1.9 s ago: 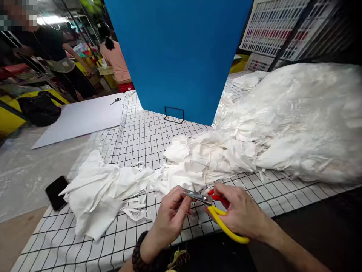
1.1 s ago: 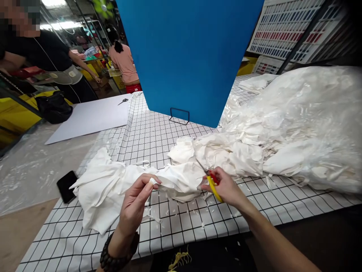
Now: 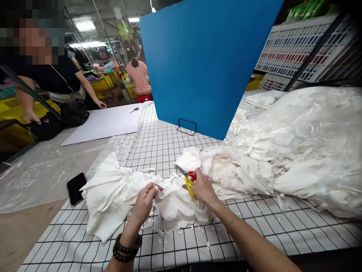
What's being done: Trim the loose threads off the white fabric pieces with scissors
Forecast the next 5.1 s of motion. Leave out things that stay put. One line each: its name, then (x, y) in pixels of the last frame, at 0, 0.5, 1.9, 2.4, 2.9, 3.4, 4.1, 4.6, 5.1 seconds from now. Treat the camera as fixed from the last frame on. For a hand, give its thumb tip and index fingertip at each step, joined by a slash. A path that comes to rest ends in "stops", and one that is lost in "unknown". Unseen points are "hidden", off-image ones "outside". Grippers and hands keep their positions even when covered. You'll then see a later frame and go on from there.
red and yellow scissors: (188, 177) (228, 167) (189, 192) (186, 192) (203, 200) (201, 204) (203, 207) (204, 206) (221, 174)
white fabric piece: (174, 195) (164, 178) (170, 184) (163, 185) (169, 183) (172, 183) (173, 184) (173, 183) (146, 185)
left hand: (158, 187)/(162, 192) (109, 146)/(114, 149) (186, 204)/(189, 206) (173, 197)/(179, 202) (181, 197)/(186, 204) (185, 202)/(190, 209) (187, 204)/(192, 212) (188, 204)/(193, 211) unknown
right hand: (188, 184)/(193, 178) (213, 178)/(215, 181) (188, 197)/(190, 189) (178, 201)/(186, 192) (202, 212)/(207, 199) (198, 216)/(207, 203) (203, 216)/(212, 208) (203, 216)/(214, 208) (214, 178)/(222, 177)

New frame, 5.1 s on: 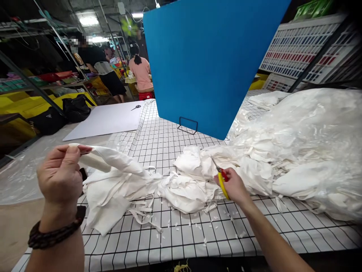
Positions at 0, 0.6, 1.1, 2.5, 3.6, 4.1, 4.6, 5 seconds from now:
red and yellow scissors: (220, 173) (184, 178) (255, 151) (201, 212) (204, 185) (203, 195) (203, 197) (203, 198)
white fabric piece: (144, 181) (112, 182) stops
white fabric piece: (188, 190) (185, 196) (212, 171) (190, 180) (187, 181) (187, 177) stops
right hand: (213, 177)/(221, 176) (188, 182)/(190, 177) (237, 161)/(240, 154) (212, 203)/(205, 202) (196, 192)/(205, 187) (202, 204)/(209, 195) (202, 205)/(209, 198) (203, 207)/(211, 200)

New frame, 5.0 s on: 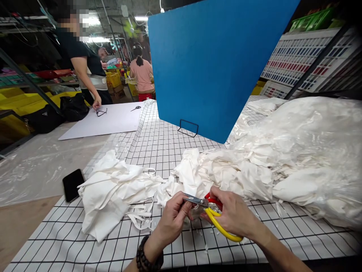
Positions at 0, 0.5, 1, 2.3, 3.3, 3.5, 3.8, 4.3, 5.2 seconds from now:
red and yellow scissors: (206, 204) (206, 205) (216, 185) hidden (211, 141) (194, 163) (189, 190) (192, 193) (207, 166)
white fabric piece: (191, 181) (190, 182) (190, 186) (177, 209) (191, 182) (186, 186) (183, 187) (182, 202) (193, 184)
left hand: (191, 201)/(195, 208) (190, 202)/(195, 209) (181, 205)/(188, 209) (158, 219)/(154, 231) (163, 189)/(164, 189) (167, 194)/(170, 194) (168, 194)/(170, 195) (190, 195)/(188, 197) (189, 190)/(191, 195)
right hand: (205, 213)/(214, 206) (204, 213)/(215, 208) (208, 192)/(215, 189) unknown

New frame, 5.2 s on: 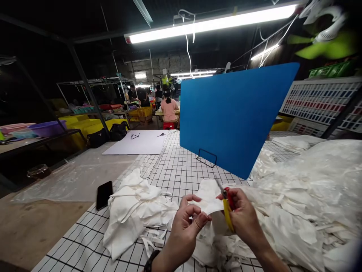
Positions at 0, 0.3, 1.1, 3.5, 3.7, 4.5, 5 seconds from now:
red and yellow scissors: (225, 197) (215, 211) (230, 239) hidden outside (270, 216) (247, 207)
white fabric piece: (210, 212) (212, 240) (215, 255) (138, 196) stops
white fabric piece: hidden hidden hidden (211, 228) (212, 230) (251, 207) (224, 222)
left hand: (207, 214)/(208, 222) (201, 214)/(203, 223) (211, 229)/(215, 234) (208, 231)/(214, 226) (209, 236)/(213, 232) (271, 172)/(285, 181) (218, 228)/(217, 238)
right hand: (217, 204)/(225, 196) (208, 223)/(217, 216) (227, 259)/(237, 240) unknown

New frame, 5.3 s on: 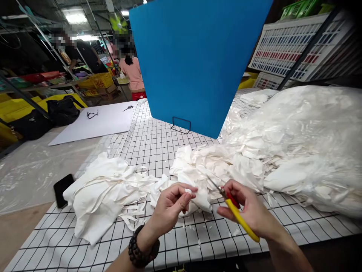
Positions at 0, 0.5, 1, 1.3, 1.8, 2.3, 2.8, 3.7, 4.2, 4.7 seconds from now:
red and yellow scissors: (226, 199) (213, 205) (211, 206) (211, 208) (210, 209) (198, 182) (197, 186) (200, 156) (196, 167) (201, 187)
white fabric piece: (193, 190) (190, 203) (190, 204) (191, 205) (191, 204) (178, 190) (172, 186) (175, 178) (174, 179) (177, 184)
left hand: (191, 195)/(192, 204) (193, 200)/(197, 206) (193, 201)/(198, 207) (194, 202)/(198, 208) (192, 203)/(197, 210) (155, 201)/(160, 205) (133, 189)/(134, 194) (135, 194)/(131, 202) (128, 189)/(131, 188) (178, 198)/(174, 204)
right hand: (217, 211)/(229, 200) (213, 220)/(220, 206) (206, 221)/(219, 208) (207, 221)/(220, 210) (206, 220)/(222, 214) (196, 188)/(201, 182) (195, 200)/(201, 190) (193, 167)/(204, 161) (194, 177)/(198, 172) (195, 197)/(204, 191)

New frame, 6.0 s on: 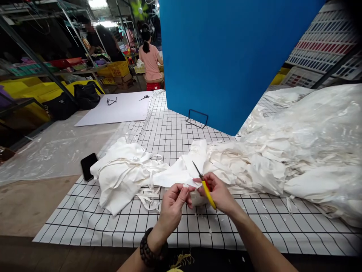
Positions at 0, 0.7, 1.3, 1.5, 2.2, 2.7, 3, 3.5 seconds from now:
red and yellow scissors: (203, 181) (209, 197) (209, 199) (209, 200) (220, 195) (221, 185) (210, 188) (219, 188)
white fabric piece: (184, 172) (186, 171) (186, 170) (185, 170) (187, 171) (122, 152) (122, 165) (122, 165)
left hand: (187, 188)/(193, 192) (193, 194)/(197, 197) (194, 194)/(198, 200) (193, 194)/(197, 201) (192, 192)/(195, 198) (106, 131)/(109, 134) (164, 176)/(162, 177) (201, 195)/(199, 195)
right hand: (198, 189)/(206, 183) (205, 209)/(214, 196) (206, 211)/(217, 201) (206, 209)/(219, 203) (212, 203)/(225, 198) (213, 192)/(222, 189) (209, 191)/(213, 188) (219, 195)/(223, 190)

